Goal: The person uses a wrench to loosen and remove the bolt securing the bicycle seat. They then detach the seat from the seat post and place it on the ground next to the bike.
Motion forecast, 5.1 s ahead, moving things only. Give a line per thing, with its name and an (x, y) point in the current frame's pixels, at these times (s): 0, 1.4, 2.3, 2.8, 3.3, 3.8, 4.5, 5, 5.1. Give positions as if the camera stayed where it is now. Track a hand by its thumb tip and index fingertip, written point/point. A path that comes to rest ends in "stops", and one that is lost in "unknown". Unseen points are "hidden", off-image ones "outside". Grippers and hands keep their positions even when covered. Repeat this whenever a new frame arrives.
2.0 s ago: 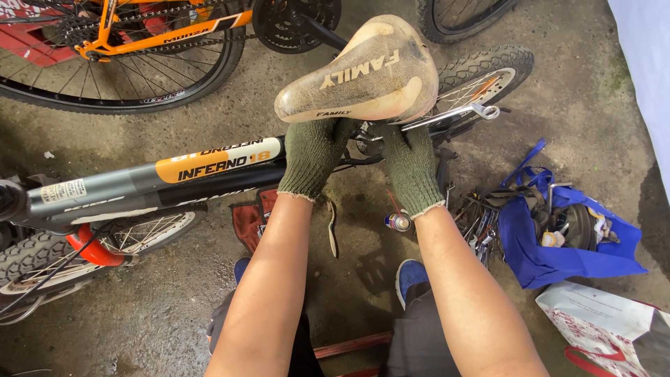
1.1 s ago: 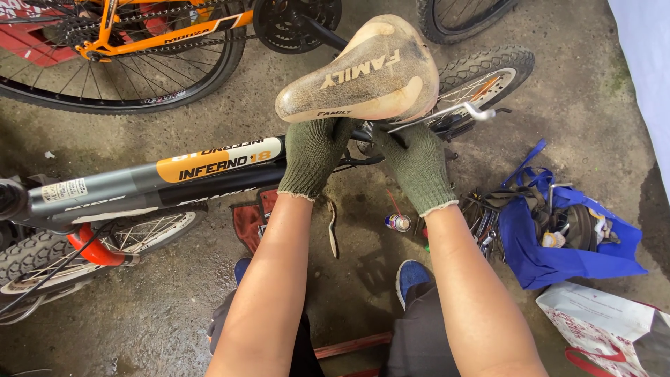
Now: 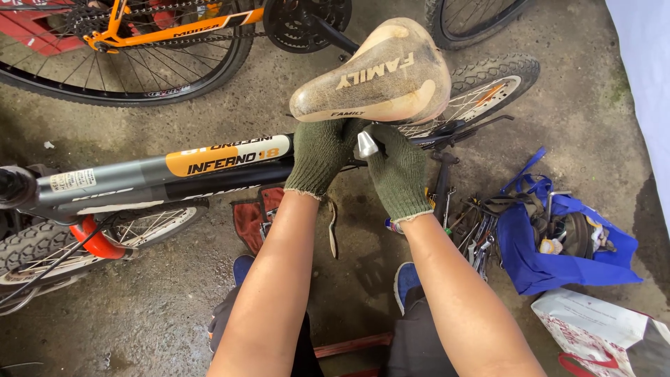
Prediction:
silver combination wrench: (366, 145) (387, 127) (467, 127) (462, 126) (398, 150) (375, 147) (442, 126) (442, 107) (442, 108)
left hand: (365, 120)/(353, 102) (353, 125)/(350, 117) (357, 123)/(351, 99) (354, 123)/(350, 99) (355, 119)/(348, 103) (357, 122)/(350, 104) (353, 133)/(353, 109) (343, 121)/(346, 107) (345, 120)/(345, 109)
right hand: (362, 141)/(368, 136) (367, 116)/(410, 86) (450, 117)/(463, 111) (474, 109)/(475, 115) (408, 147)/(408, 162) (374, 154)/(372, 142) (447, 112)/(441, 103) (438, 81)/(423, 91) (441, 80)/(425, 92)

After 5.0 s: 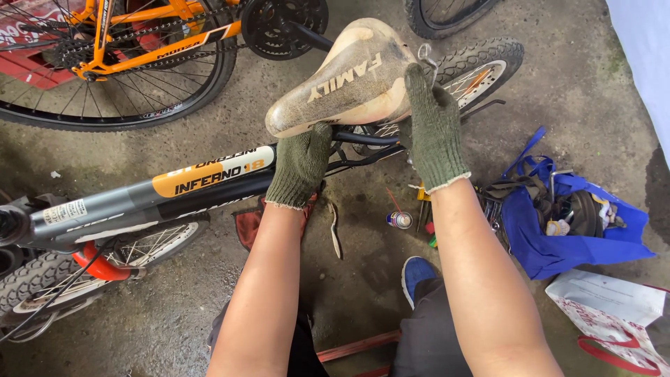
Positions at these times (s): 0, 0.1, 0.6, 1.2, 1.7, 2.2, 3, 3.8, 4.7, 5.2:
silver combination wrench: (421, 99) (421, 101) (426, 115) (366, 151) (360, 151) (353, 150) (368, 141) (358, 150) (363, 147) (419, 133)
left hand: (324, 124)/(327, 109) (324, 123)/(326, 111) (326, 123)/(328, 114) (323, 122)/(320, 103) (325, 123)/(323, 106) (324, 123)/(327, 128) (320, 125)/(323, 115) (321, 121)/(325, 126) (316, 121)/(322, 124) (333, 114)/(334, 136)
right hand: (413, 74)/(402, 85) (416, 73)/(404, 86) (432, 106)/(412, 87) (368, 150)/(360, 147) (358, 156)/(354, 149) (350, 155)/(343, 151) (362, 149)/(366, 137) (353, 152)/(355, 146) (349, 147)/(359, 148) (374, 130)/(386, 121)

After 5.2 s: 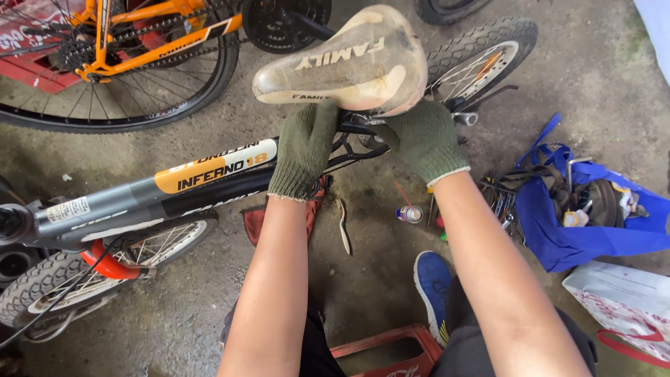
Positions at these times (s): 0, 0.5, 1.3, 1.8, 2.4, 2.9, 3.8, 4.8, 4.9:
silver combination wrench: (421, 119) (440, 100) (429, 95) (427, 95) (366, 145) (370, 141) (356, 141) (363, 141) (365, 141)
left hand: (329, 104)/(333, 127) (350, 122)/(339, 102) (341, 117)/(335, 104) stops
right hand: (374, 119)/(386, 109) (439, 67)/(428, 88) (422, 73)/(412, 75) (421, 73)/(414, 83) (363, 144)/(360, 140) (361, 137)/(364, 126) (354, 143)/(346, 145) (360, 139)/(360, 142) (360, 136)/(361, 141)

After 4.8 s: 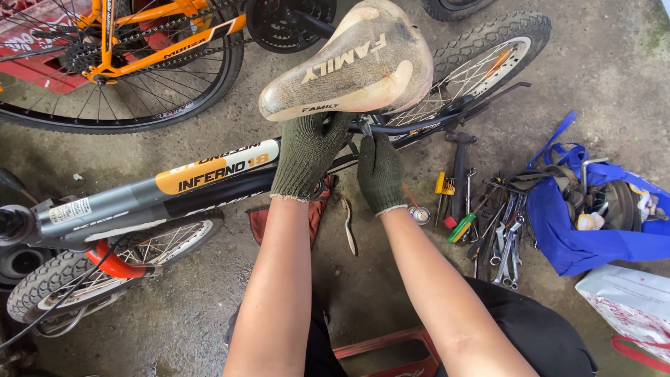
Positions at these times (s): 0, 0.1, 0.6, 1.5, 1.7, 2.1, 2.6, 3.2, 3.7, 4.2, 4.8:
silver combination wrench: (371, 141) (373, 141) (369, 138) (357, 154) (368, 145) (369, 139) (366, 141) (363, 142) (357, 151) (367, 142) (367, 142)
right hand: (368, 139)/(367, 142) (367, 136)/(369, 141) (365, 138)/(365, 133) (370, 142)/(348, 152) (370, 145)/(357, 147) (359, 132)/(362, 139) (369, 135)/(355, 141) (357, 131)/(360, 137) (371, 139)/(345, 146) (376, 144)/(354, 170) (371, 136)/(364, 138)

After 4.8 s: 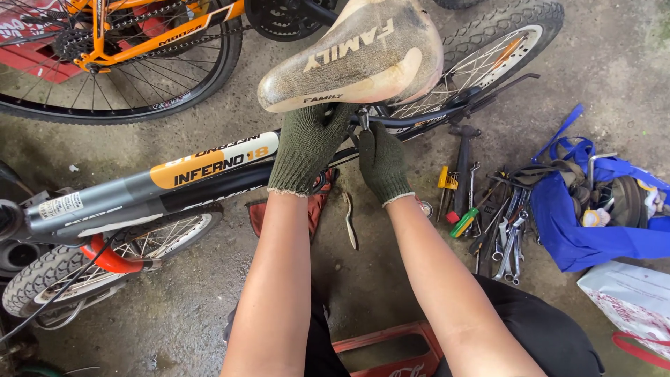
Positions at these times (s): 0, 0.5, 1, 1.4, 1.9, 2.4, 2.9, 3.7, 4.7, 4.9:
silver combination wrench: (367, 133) (366, 132) (374, 134) (368, 133) (352, 152) (365, 148) (375, 130) (372, 130) (381, 136) (379, 134)
right hand: (372, 127)/(364, 130) (377, 129)/(367, 122) (376, 128)/(360, 137) (371, 131)/(364, 126) (376, 155)/(356, 147) (386, 137)/(359, 160) (375, 122)/(377, 136) (375, 123)/(372, 126) (383, 140)/(382, 133) (373, 136)/(380, 127)

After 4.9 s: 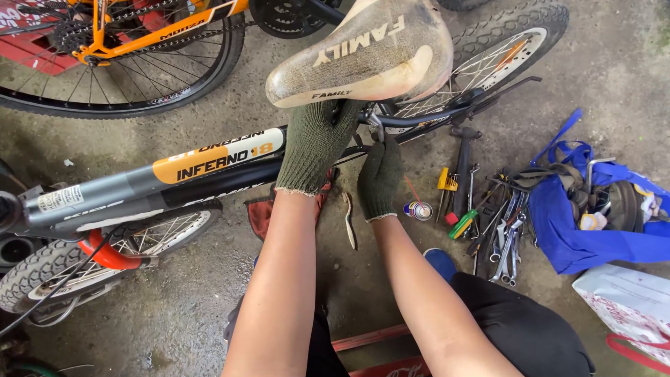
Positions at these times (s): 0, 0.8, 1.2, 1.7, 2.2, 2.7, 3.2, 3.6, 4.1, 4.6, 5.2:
silver combination wrench: (379, 136) (366, 134) (357, 136) (367, 131) (365, 131) (361, 133) (346, 143) (349, 146) (347, 147) (355, 146) (364, 144)
worn beige FAMILY bicycle saddle: (370, 52) (370, 52) (370, 52) (370, 52) (370, 52) (370, 52) (370, 52) (370, 52) (370, 52) (379, 56) (394, 63)
left hand: (355, 105)/(352, 88) (354, 106)/(355, 92) (354, 107)/(350, 90) (351, 102)/(350, 93) (354, 105)/(353, 91) (353, 100)/(351, 91) (351, 99)/(347, 86) (366, 113)/(358, 87) (340, 98)/(302, 19) (373, 84)/(310, 73) (403, 101)/(341, 71)
right hand: (373, 138)/(381, 129) (364, 145)/(367, 132) (363, 138)/(348, 156) (374, 136)/(356, 134) (369, 126)/(350, 138) (365, 128)/(345, 141) (361, 139)/(342, 144) (364, 145)/(335, 160) (369, 145)/(337, 161) (363, 145)/(339, 158) (358, 144)/(336, 160)

